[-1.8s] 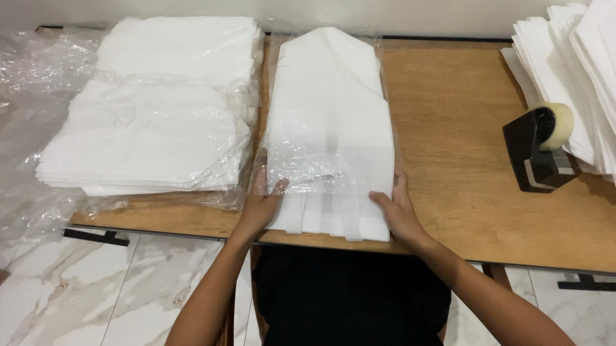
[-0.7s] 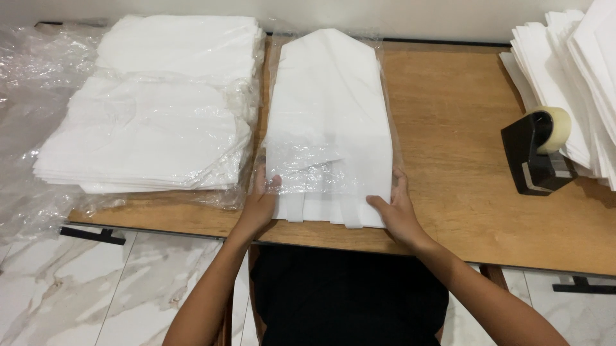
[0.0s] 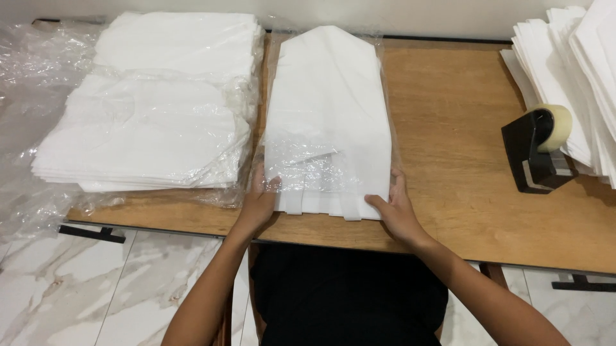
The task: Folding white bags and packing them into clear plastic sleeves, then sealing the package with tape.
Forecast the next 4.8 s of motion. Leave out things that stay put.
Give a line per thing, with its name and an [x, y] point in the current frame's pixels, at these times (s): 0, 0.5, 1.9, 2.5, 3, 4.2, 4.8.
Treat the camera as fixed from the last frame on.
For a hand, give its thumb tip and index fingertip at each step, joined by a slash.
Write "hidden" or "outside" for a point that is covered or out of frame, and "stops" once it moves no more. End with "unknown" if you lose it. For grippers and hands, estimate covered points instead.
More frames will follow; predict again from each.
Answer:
stack of folded white bags: [327, 124] [327, 120] [328, 114] [328, 113] [328, 111] stops
left hand: [286, 170]/[270, 159] [289, 167]/[268, 154] [286, 179]/[273, 163] [299, 189]/[281, 175] [298, 184]/[285, 180] [285, 185]/[261, 160] [285, 175]/[265, 168]
right hand: [367, 197]/[385, 169] [366, 198]/[385, 169] [363, 198]/[376, 169] [363, 194]/[375, 173] [366, 191]/[378, 174] [377, 184]/[387, 168] [379, 183]/[382, 175]

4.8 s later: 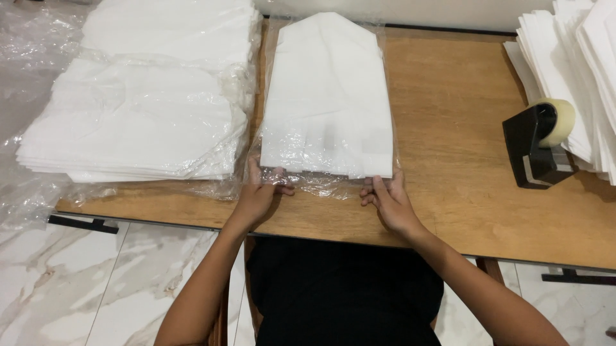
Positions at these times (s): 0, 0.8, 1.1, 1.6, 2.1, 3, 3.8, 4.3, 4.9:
left hand: [283, 167]/[263, 160] [269, 161]/[266, 163] [270, 167]/[272, 164] [280, 174]/[287, 174] [286, 176]/[291, 159] [290, 181]/[283, 155] [291, 178]/[277, 140] [289, 169]/[273, 130] [313, 173]/[288, 128]
right hand: [378, 177]/[382, 169] [384, 172]/[368, 189] [384, 172]/[371, 189] [387, 172]/[368, 183] [380, 178]/[365, 167] [373, 186]/[371, 156] [362, 195]/[377, 150] [349, 199]/[369, 146] [341, 176]/[376, 131]

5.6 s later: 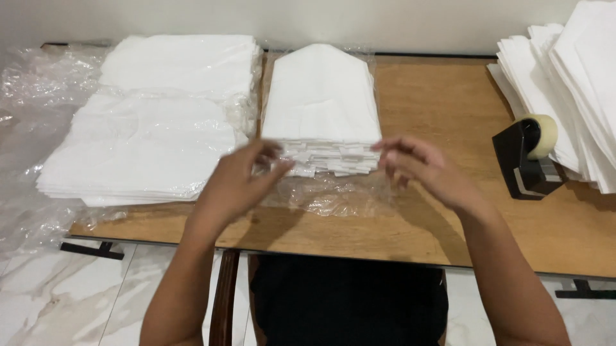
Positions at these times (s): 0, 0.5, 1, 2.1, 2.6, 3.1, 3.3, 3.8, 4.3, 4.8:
stack of folded white bags: [321, 110] [325, 111] [349, 126] [381, 118] [371, 132] [371, 124] stops
clear plastic sleeve: [322, 127] [326, 126] [350, 140] [384, 133] [375, 144] [373, 141] [371, 142] [372, 137] stops
left hand: [297, 166]/[286, 153] [314, 185]/[297, 136] [335, 204]/[306, 148] [357, 134]/[333, 111] [356, 205]/[378, 184] [350, 220]/[358, 205] [343, 226]/[349, 213] [343, 224]/[351, 200] [354, 210]/[344, 200] [346, 192]/[349, 189]
right hand: [388, 158]/[376, 148] [357, 178]/[362, 138] [381, 198]/[393, 151] [423, 143]/[429, 131] [401, 205]/[395, 168] [392, 226]/[386, 207] [394, 225]/[390, 213] [394, 211]/[391, 196] [401, 216]/[390, 202] [390, 201]/[394, 199]

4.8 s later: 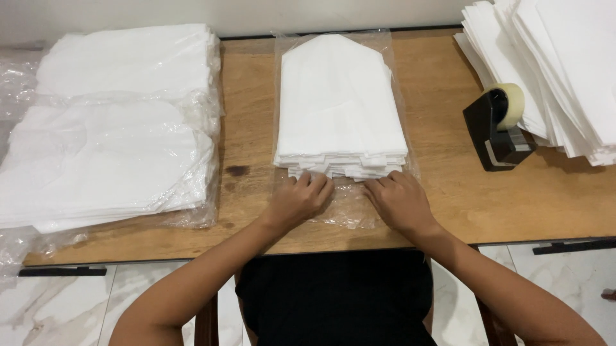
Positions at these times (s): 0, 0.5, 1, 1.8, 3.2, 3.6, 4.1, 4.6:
left hand: [319, 186]/[322, 183] [314, 196]/[321, 196] [328, 193]/[337, 186] [493, 183]/[486, 191] [551, 148]/[546, 158] [539, 163]/[533, 162] [527, 163]/[521, 163] [528, 152]/[519, 163]
right hand: [366, 190]/[370, 186] [380, 198]/[366, 187] [381, 201]/[360, 188] [531, 134]/[523, 146] [534, 143]/[529, 149] [535, 152]/[531, 155] [528, 158]/[522, 162] [533, 149]/[526, 160]

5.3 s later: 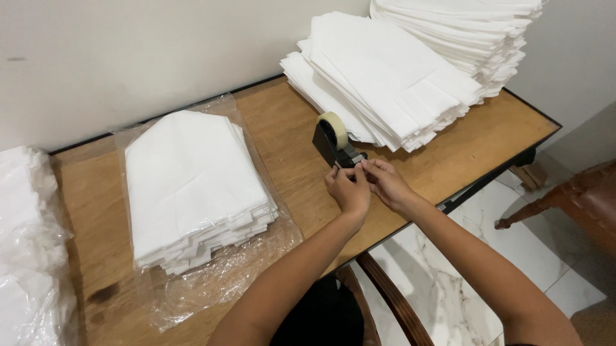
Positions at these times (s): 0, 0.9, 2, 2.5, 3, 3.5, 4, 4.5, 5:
strip of clear tape: [361, 164] [355, 178] [208, 255] [217, 265] stops
left hand: [360, 166]/[358, 173] [355, 182]/[354, 187] [181, 271]/[192, 257] [202, 283]/[209, 277] [211, 279]/[215, 275] [208, 280]/[213, 275] stops
right hand: [362, 159]/[362, 169] [358, 176]/[354, 175] [228, 249]/[231, 248] [236, 270]/[232, 249] [225, 275]/[229, 271] [225, 265]/[226, 260] [223, 263]/[225, 260] [225, 262]/[227, 259] [226, 260]/[230, 257]

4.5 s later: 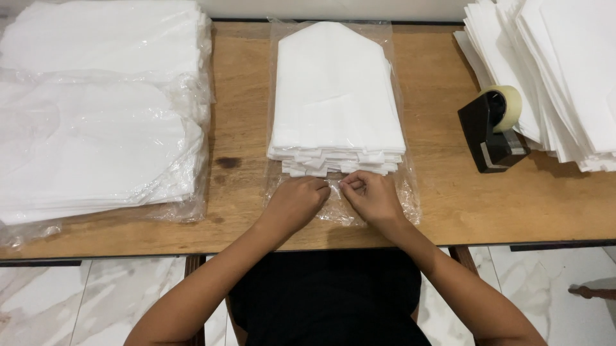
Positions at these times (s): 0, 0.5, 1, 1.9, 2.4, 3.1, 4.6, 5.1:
left hand: [321, 195]/[325, 193] [321, 193]/[325, 191] [323, 194]/[324, 197] [325, 197]/[332, 193] [323, 197]/[331, 191] [324, 200]/[335, 189] [266, 206]/[273, 201] [275, 209]/[267, 202]
right hand: [342, 187]/[343, 185] [342, 186]/[344, 185] [344, 186]/[345, 184] [356, 190]/[348, 181] [357, 201]/[343, 188] [362, 207]/[342, 191] [415, 224]/[408, 211] [415, 218]/[413, 211]

